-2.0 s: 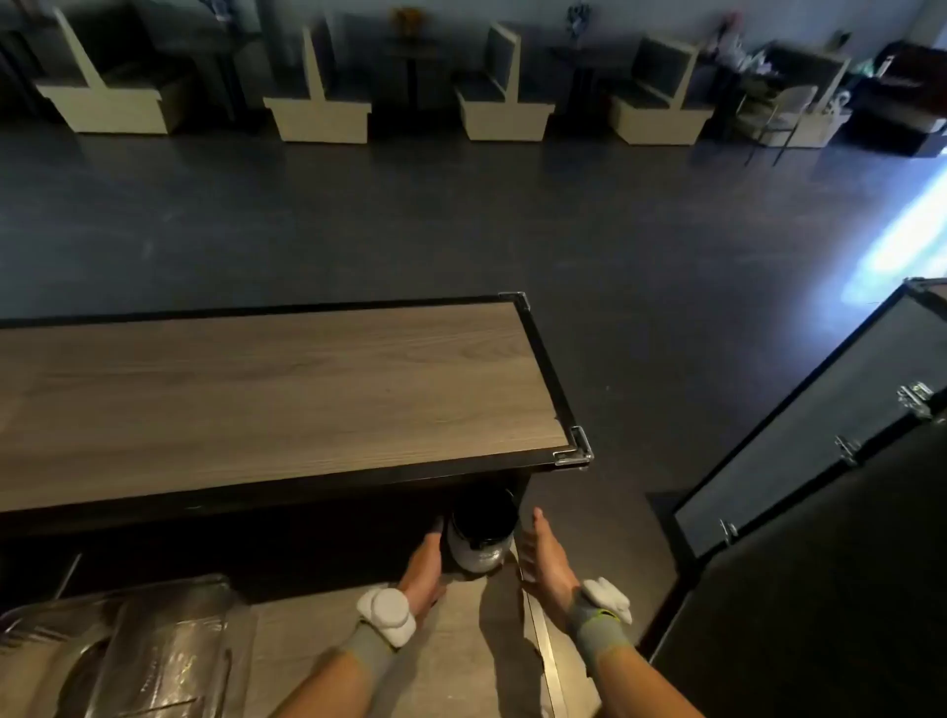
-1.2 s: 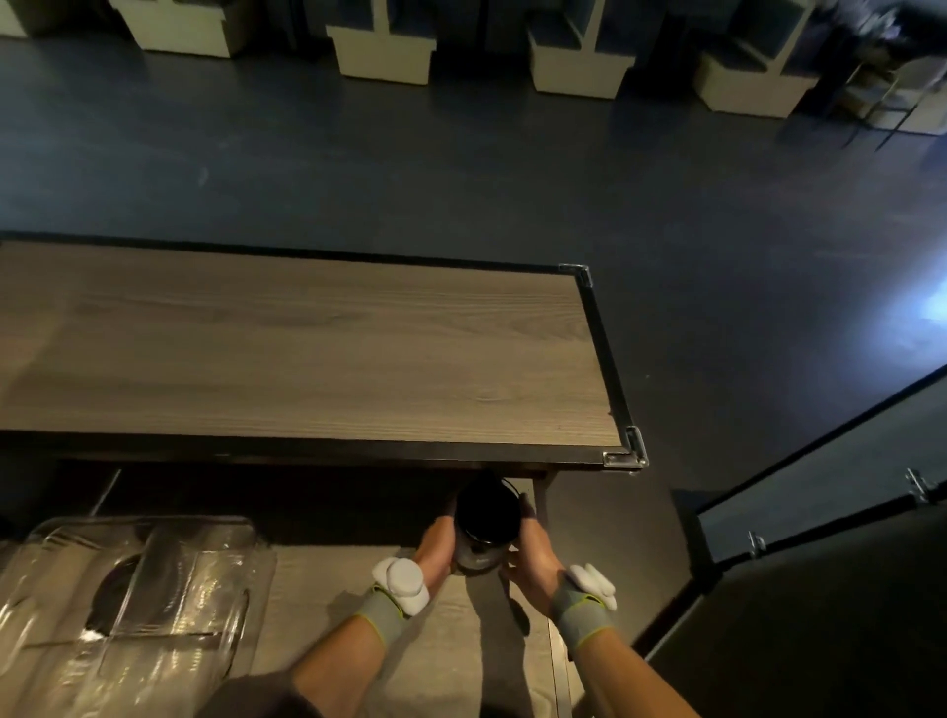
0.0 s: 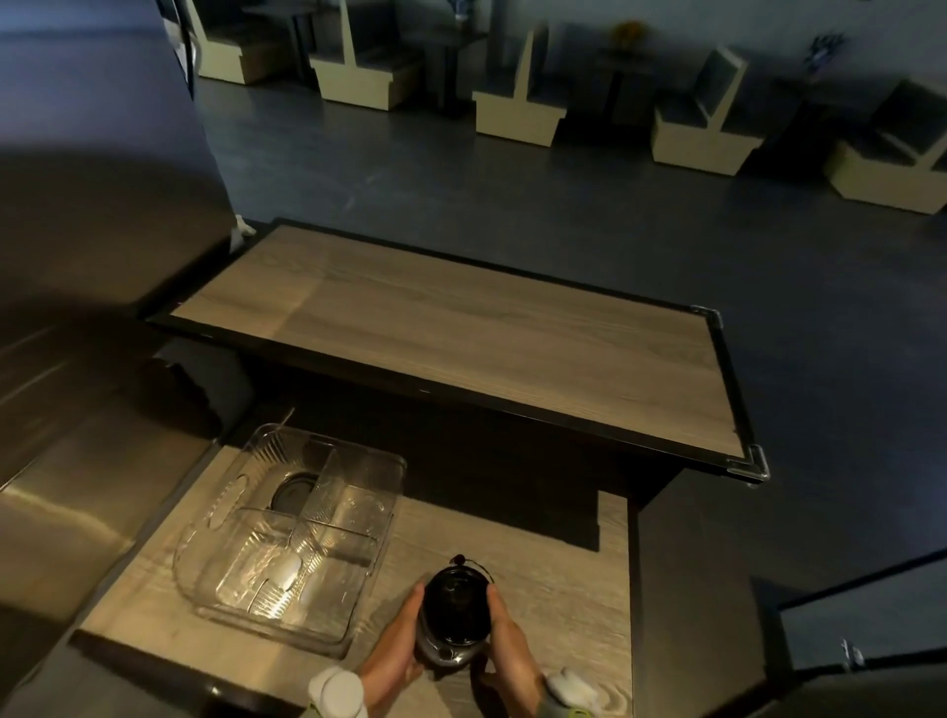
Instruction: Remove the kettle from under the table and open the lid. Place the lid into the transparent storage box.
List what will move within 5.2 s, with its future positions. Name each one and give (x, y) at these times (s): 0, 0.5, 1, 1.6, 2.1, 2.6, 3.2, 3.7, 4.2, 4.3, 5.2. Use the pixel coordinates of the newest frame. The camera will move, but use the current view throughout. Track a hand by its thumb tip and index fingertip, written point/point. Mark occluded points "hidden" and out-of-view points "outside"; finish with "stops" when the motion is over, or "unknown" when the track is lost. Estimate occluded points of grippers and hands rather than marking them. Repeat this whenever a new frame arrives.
stack of black cup lids: (456, 603) (457, 602) (460, 583) (471, 558) (402, 526) (278, 472) (286, 476) (294, 495) (298, 498) (297, 499) (290, 491)
stack of clear plastic lids: (450, 647) (452, 623) stops
left hand: (421, 584)/(438, 586) (410, 585)/(426, 579) (408, 577)/(421, 578) (443, 574)/(459, 534) (381, 543)/(388, 516) (251, 483)/(246, 465) (234, 486)/(228, 464) (240, 492)/(236, 470) (248, 488)/(244, 466) (251, 486)/(246, 466) (378, 517)/(391, 496)
right hand: (490, 592)/(465, 595) (478, 607)/(489, 603) (488, 584)/(480, 588) (499, 555)/(485, 575) (441, 501)/(426, 482) (294, 468)/(301, 441) (282, 458)/(291, 447) (274, 463)/(294, 457) (285, 462)/(297, 456) (287, 463)/(295, 459) (504, 547)/(492, 546)

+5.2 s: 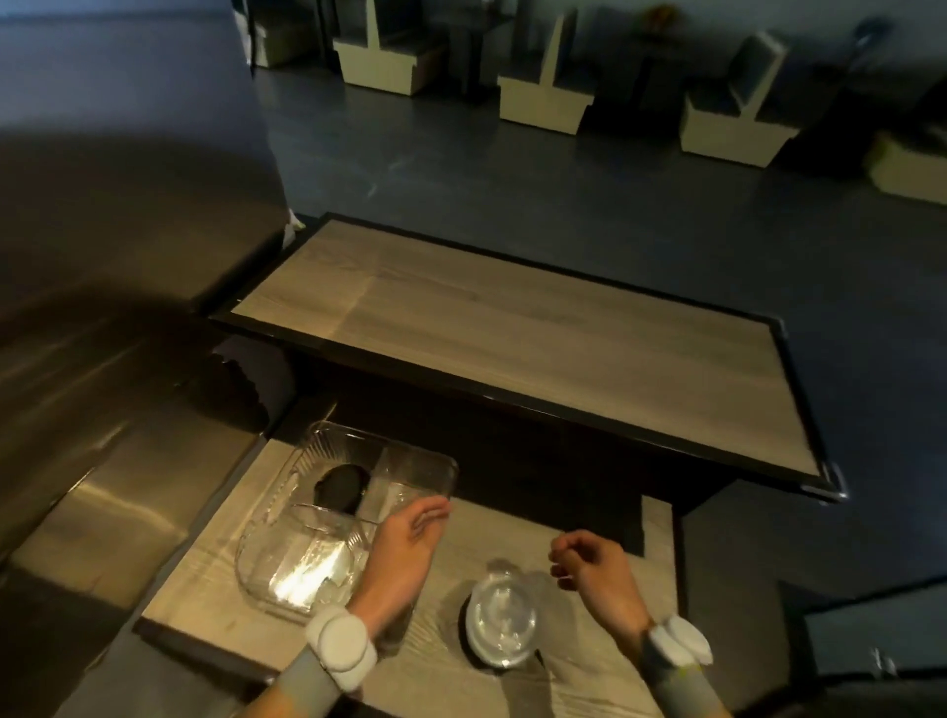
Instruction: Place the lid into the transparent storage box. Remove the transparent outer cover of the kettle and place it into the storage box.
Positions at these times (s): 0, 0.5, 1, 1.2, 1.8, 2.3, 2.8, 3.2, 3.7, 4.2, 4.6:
stack of clear plastic lids: (503, 616) (503, 615) (503, 609) (505, 594) (504, 546) (442, 521) (421, 466) (399, 492) (400, 493) (401, 497) (411, 511)
left hand: (440, 521)/(453, 501) (486, 585)/(479, 558) (483, 589)/(483, 597) (484, 581)/(485, 594) (484, 537)/(493, 521) (425, 496)/(434, 506) (355, 468)/(372, 462) (369, 469)/(382, 462) (376, 469)/(390, 465) (378, 470)/(394, 467) (394, 478)/(411, 474)
right hand: (564, 555)/(552, 554) (535, 611)/(536, 610) (532, 608)/(532, 597) (537, 593)/(535, 583) (540, 536)/(528, 528) (466, 535)/(455, 498) (427, 468)/(439, 436) (400, 485)/(421, 469) (407, 487)/(417, 486) (406, 481)/(416, 482) (424, 464)/(423, 481)

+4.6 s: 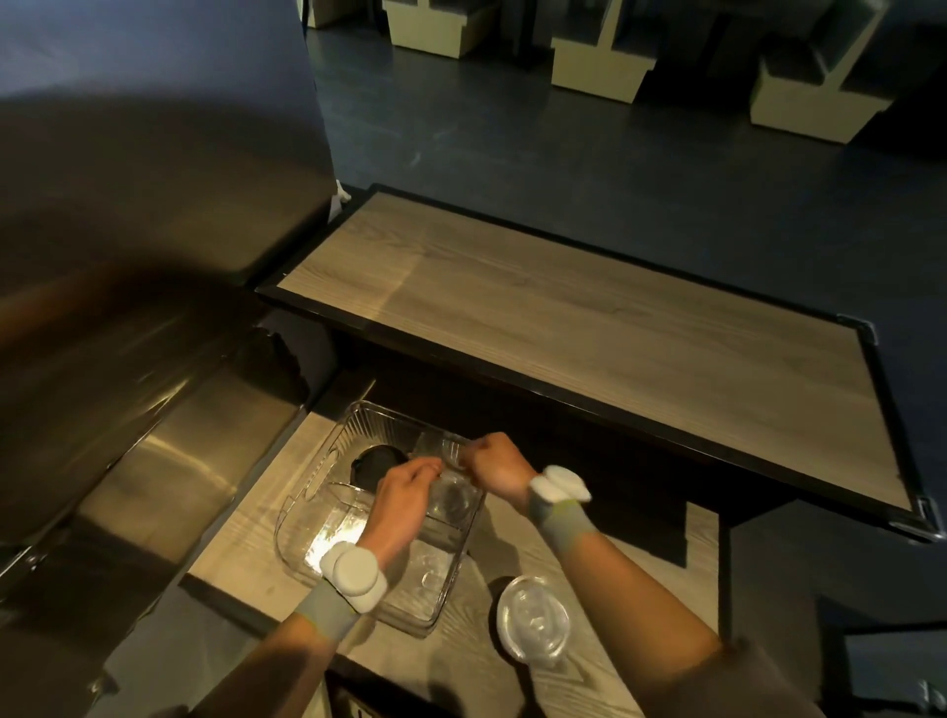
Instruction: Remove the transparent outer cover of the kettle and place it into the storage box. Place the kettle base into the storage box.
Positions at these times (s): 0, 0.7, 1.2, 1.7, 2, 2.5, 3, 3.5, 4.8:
stack of clear plastic lids: (533, 620) (535, 616) (537, 618) (537, 608) (538, 610) (544, 606) (493, 586) (408, 565) (398, 572)
left hand: (433, 466)/(449, 462) (519, 602)/(499, 557) (521, 618)/(515, 588) (517, 604)/(518, 579) (518, 598)/(519, 582) (531, 597)/(538, 582) (490, 569)/(497, 573) (381, 523)/(402, 552) (372, 557)/(383, 533)
right hand: (463, 454)/(460, 470) (571, 618)/(566, 606) (566, 633)/(569, 617) (562, 618)/(564, 604) (566, 604)/(565, 600) (582, 607)/(571, 595) (520, 648)/(508, 573) (430, 591)/(425, 557) (410, 550)/(420, 540)

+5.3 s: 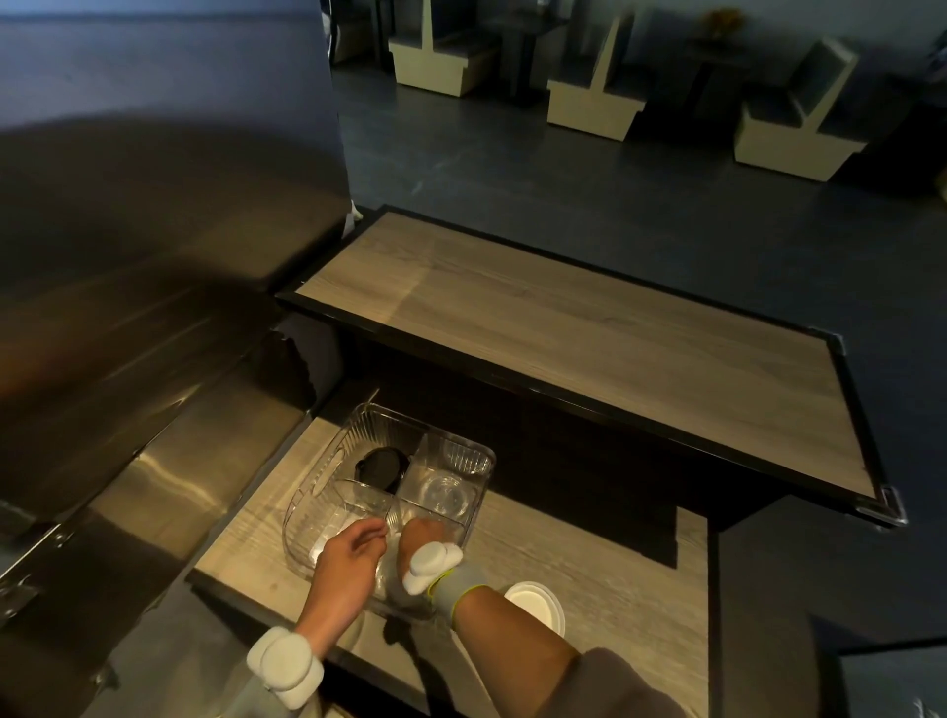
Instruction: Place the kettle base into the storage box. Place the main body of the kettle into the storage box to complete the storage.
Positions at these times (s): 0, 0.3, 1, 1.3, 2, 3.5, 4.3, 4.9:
stack of white cup lids: (533, 611) (533, 611) (533, 611) (533, 611) (549, 628) (518, 579) (350, 511) (318, 513)
left hand: (378, 545)/(388, 526) (383, 547)/(391, 529) (402, 534)/(424, 528) (479, 556)/(493, 543) (529, 600)/(504, 565) (485, 546)/(498, 522) (296, 499)/(319, 491) (306, 526)/(314, 498)
right hand: (412, 553)/(415, 560) (423, 529)/(422, 528) (477, 510)/(464, 525) (590, 568)/(577, 588) (561, 635)/(559, 628) (517, 594)/(508, 520) (361, 504)/(372, 466) (329, 514)/(353, 490)

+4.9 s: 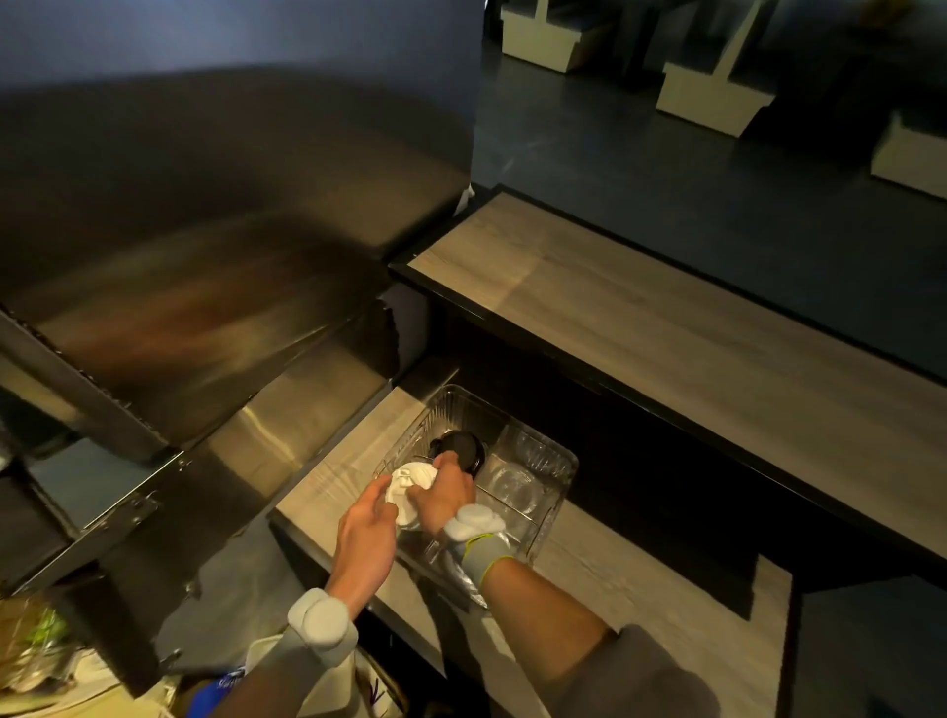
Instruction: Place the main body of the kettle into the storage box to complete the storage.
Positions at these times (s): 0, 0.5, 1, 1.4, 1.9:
left hand: (389, 496)/(397, 470) (399, 502)/(399, 476) (391, 520)/(396, 485) (391, 525)/(397, 491) (395, 515)/(395, 492)
right hand: (409, 488)/(432, 469) (407, 498)/(430, 483) (415, 499)/(426, 490) (408, 513)/(406, 497) (418, 508)/(422, 510)

